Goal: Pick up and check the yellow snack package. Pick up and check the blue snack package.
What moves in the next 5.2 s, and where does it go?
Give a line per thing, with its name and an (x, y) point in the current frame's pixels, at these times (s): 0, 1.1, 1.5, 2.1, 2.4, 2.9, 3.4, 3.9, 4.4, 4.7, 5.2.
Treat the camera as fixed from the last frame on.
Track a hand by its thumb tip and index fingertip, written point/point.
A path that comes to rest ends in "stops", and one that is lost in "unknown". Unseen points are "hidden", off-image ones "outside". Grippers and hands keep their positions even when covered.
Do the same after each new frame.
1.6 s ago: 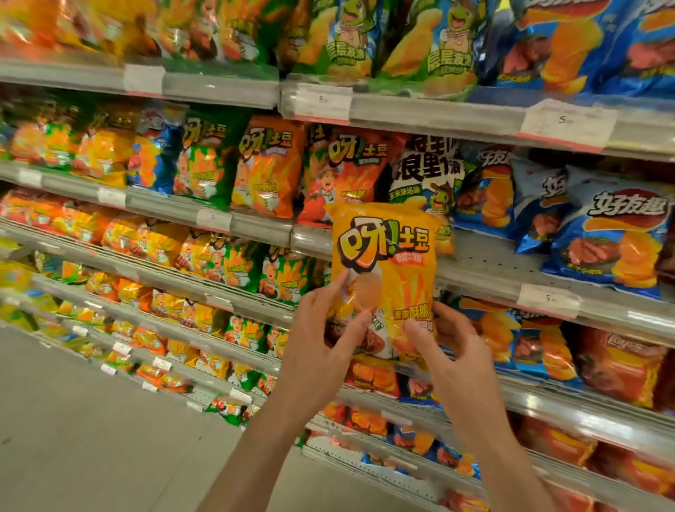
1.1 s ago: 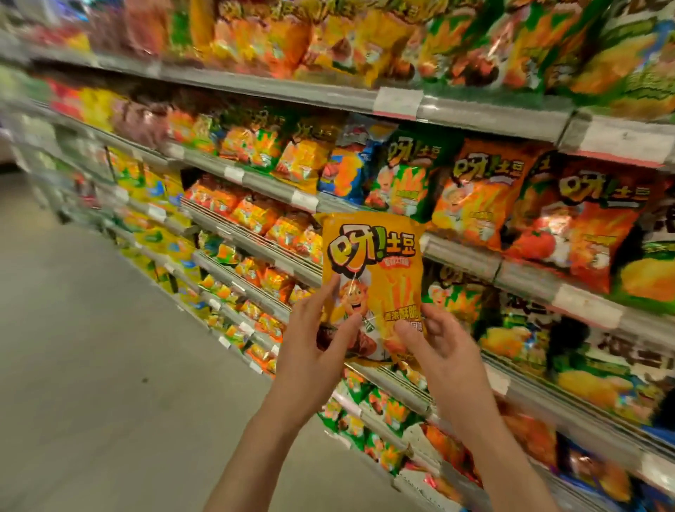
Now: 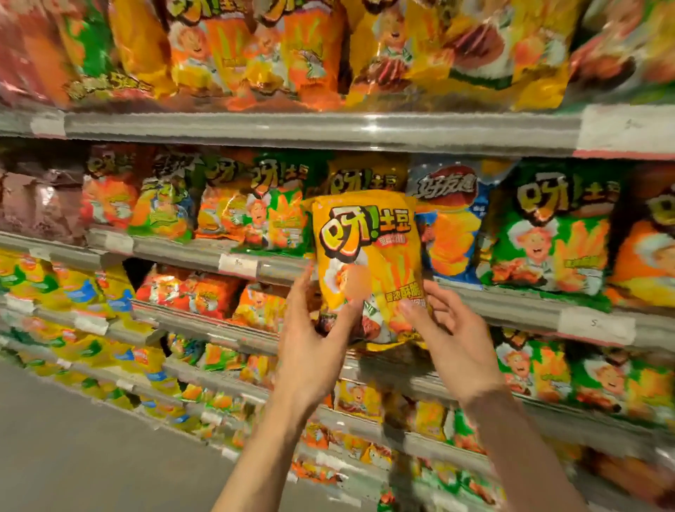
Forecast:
yellow snack bag: (368, 269) (341, 231) (337, 234) (423, 223) (449, 222) (446, 223) (446, 208) (446, 208) (446, 208) hidden hidden
blue snack bag: (451, 219) (437, 220) (443, 215) (549, 250) (571, 259) (566, 262) (461, 289) (514, 355) outside outside hidden
left hand: (358, 299)/(322, 264) (320, 236)/(292, 220) (311, 240)/(284, 222) (414, 218)/(383, 205) (447, 216)/(414, 200) (439, 229)/(416, 203) (431, 300)/(422, 262) (483, 362)/(470, 320) outside outside outside
right hand: (405, 306)/(415, 282) (429, 219)/(461, 225) (449, 197)/(488, 193) (576, 239)/(580, 240) (597, 271)/(602, 259) (584, 271)/(585, 268) (477, 300)/(484, 316) (544, 376)/(544, 374) outside unknown

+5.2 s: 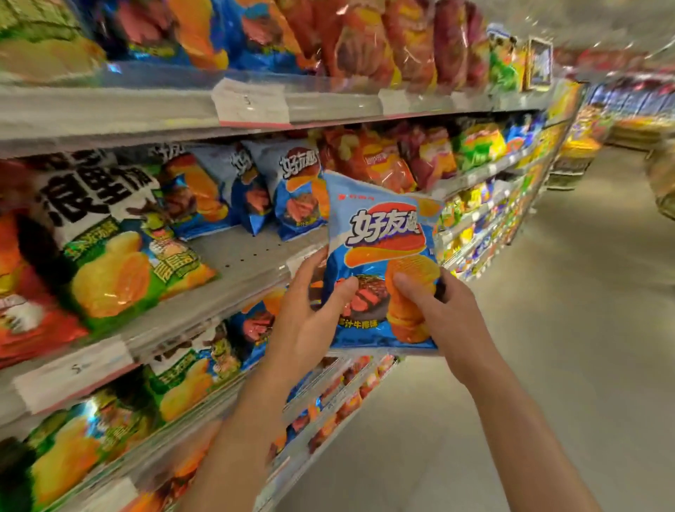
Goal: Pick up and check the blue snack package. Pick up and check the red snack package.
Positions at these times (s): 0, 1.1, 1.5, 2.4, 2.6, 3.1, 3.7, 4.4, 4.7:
blue snack bag: (382, 264) (248, 202) (251, 206) (246, 206) stops
left hand: (352, 276)/(338, 245) (228, 207)/(199, 184) (248, 233)/(221, 194) (280, 216)/(240, 188) (277, 214)/(242, 186) (278, 214)/(242, 192) (286, 310)/(257, 293) (28, 485)/outside outside
right hand: (399, 275)/(401, 267) (263, 172)/(262, 164) (269, 188)/(271, 164) (310, 208)/(310, 173) (309, 207)/(308, 171) (315, 203)/(321, 172) (334, 294)/(325, 270) (182, 412)/(187, 372) (73, 358)/(93, 310)

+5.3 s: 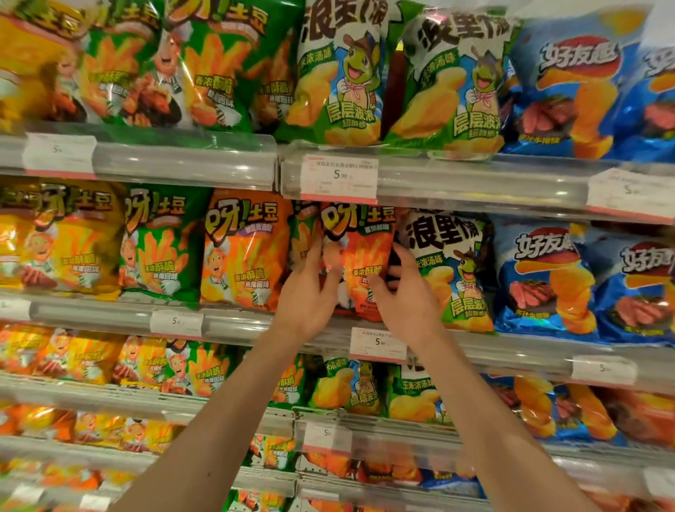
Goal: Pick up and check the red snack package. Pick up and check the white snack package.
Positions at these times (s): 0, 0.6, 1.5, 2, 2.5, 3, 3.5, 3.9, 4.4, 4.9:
red snack bag: (359, 259) (358, 283) outside outside outside outside outside outside outside outside
left hand: (339, 262)/(319, 230) (336, 285)/(322, 253) outside outside outside outside outside outside outside outside
right hand: (371, 274)/(392, 240) (391, 298)/(399, 274) outside outside outside outside outside outside outside outside

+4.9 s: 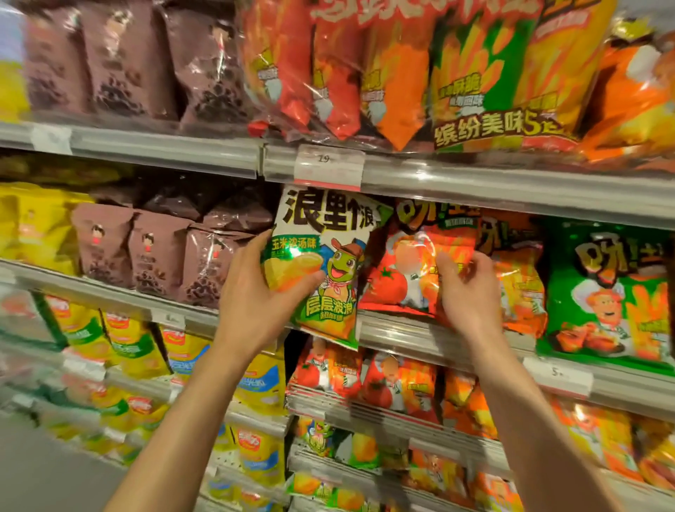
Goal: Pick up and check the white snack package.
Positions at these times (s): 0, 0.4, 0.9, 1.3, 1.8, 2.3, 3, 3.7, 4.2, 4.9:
red snack bag: (422, 259) (412, 261) (425, 260) (413, 260) (399, 260) (399, 260) (399, 260) hidden hidden hidden
white and green snack bag: (322, 264) (321, 266) (348, 273) (402, 294) (422, 316) (461, 351) outside outside outside outside
left hand: (324, 272)/(280, 229) (322, 277)/(282, 236) (349, 286)/(304, 248) (393, 308)/(359, 255) (406, 307)/(389, 258) (429, 335)/(413, 293) outside outside outside outside
right hand: (444, 253)/(451, 253) (424, 261)/(458, 247) (412, 259)/(434, 230) (417, 257)/(485, 218) (455, 267)/(512, 234) (498, 308)/(553, 273) outside unknown

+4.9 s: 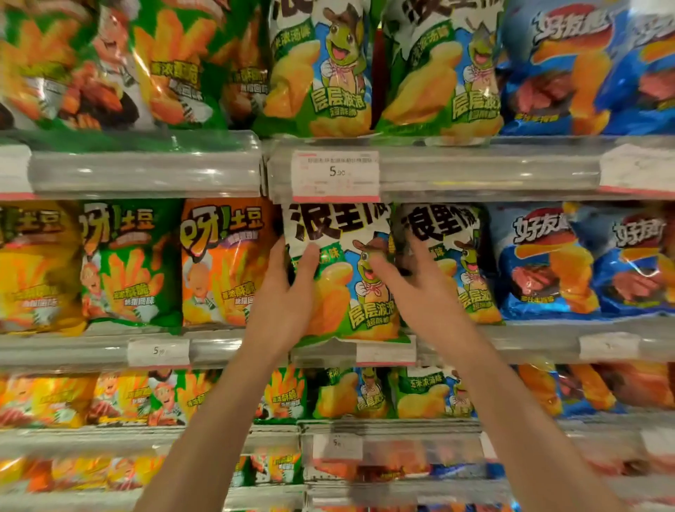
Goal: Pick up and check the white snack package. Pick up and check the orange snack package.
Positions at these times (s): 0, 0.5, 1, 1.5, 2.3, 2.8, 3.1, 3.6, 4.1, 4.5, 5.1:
white and green snack bag: (341, 272) (346, 264) (348, 265) (351, 263) (351, 264) (350, 257) stops
orange snack bag: (226, 262) (226, 262) (226, 262) (226, 262) (226, 262) (226, 262) (226, 262) (226, 262) (227, 260) (237, 257) (225, 296)
left hand: (309, 240)/(292, 226) (339, 271)/(308, 224) (366, 280)/(323, 230) (369, 281)/(327, 236) (359, 300)/(329, 256) (316, 389)/(306, 347) (237, 439)/(237, 393) (129, 382)/(134, 338) (194, 297)/(193, 259) (191, 286)/(197, 254) (173, 342)/(178, 297)
right hand: (371, 252)/(398, 225) (362, 263)/(369, 252) (406, 286)/(449, 240) (418, 278)/(462, 246) (422, 300)/(463, 263) (375, 401)/(405, 350) (318, 459)/(352, 408) (220, 387)/(265, 355) (215, 265)/(258, 257) (221, 256)/(275, 242) (210, 312)/(247, 296)

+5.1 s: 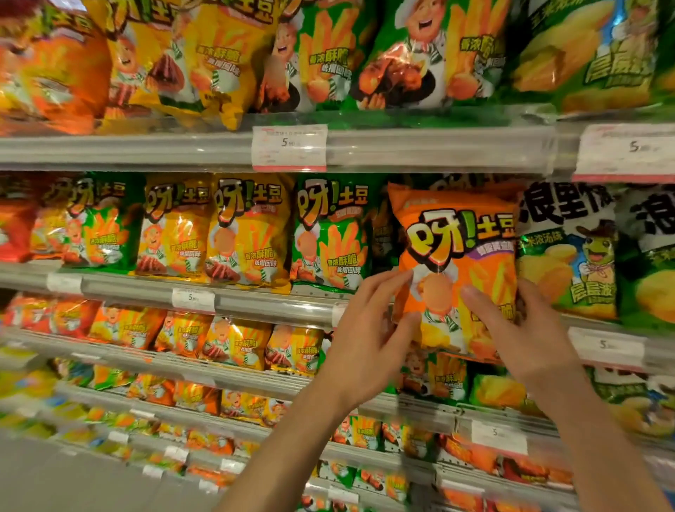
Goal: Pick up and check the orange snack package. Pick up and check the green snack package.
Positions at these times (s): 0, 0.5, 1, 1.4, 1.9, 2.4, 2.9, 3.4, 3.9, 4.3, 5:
orange snack bag: (457, 272) (337, 368) (96, 405) (31, 350) (49, 279) (73, 257) (77, 247) (93, 248) (97, 248) (89, 242) (96, 221)
green snack bag: (102, 222) (102, 222) (102, 222) (102, 222) (102, 222) (102, 222) (92, 222) (89, 223) (89, 222) (40, 222) outside
left hand: (416, 310)/(412, 269) (266, 409)/(262, 359) outside outside outside (49, 231)/(67, 213) (60, 227)/(77, 214) (57, 228)/(74, 211) (57, 220)/(62, 197) outside/(8, 200) outside
right hand: (468, 286)/(477, 274) (330, 408)/(347, 391) (80, 452)/(100, 429) (3, 377)/(44, 359) (6, 302)/(74, 284) (31, 272)/(74, 267) (19, 259)/(98, 252) (33, 258)/(116, 251) (54, 260)/(103, 255) (37, 249)/(106, 243) (72, 224)/(110, 199)

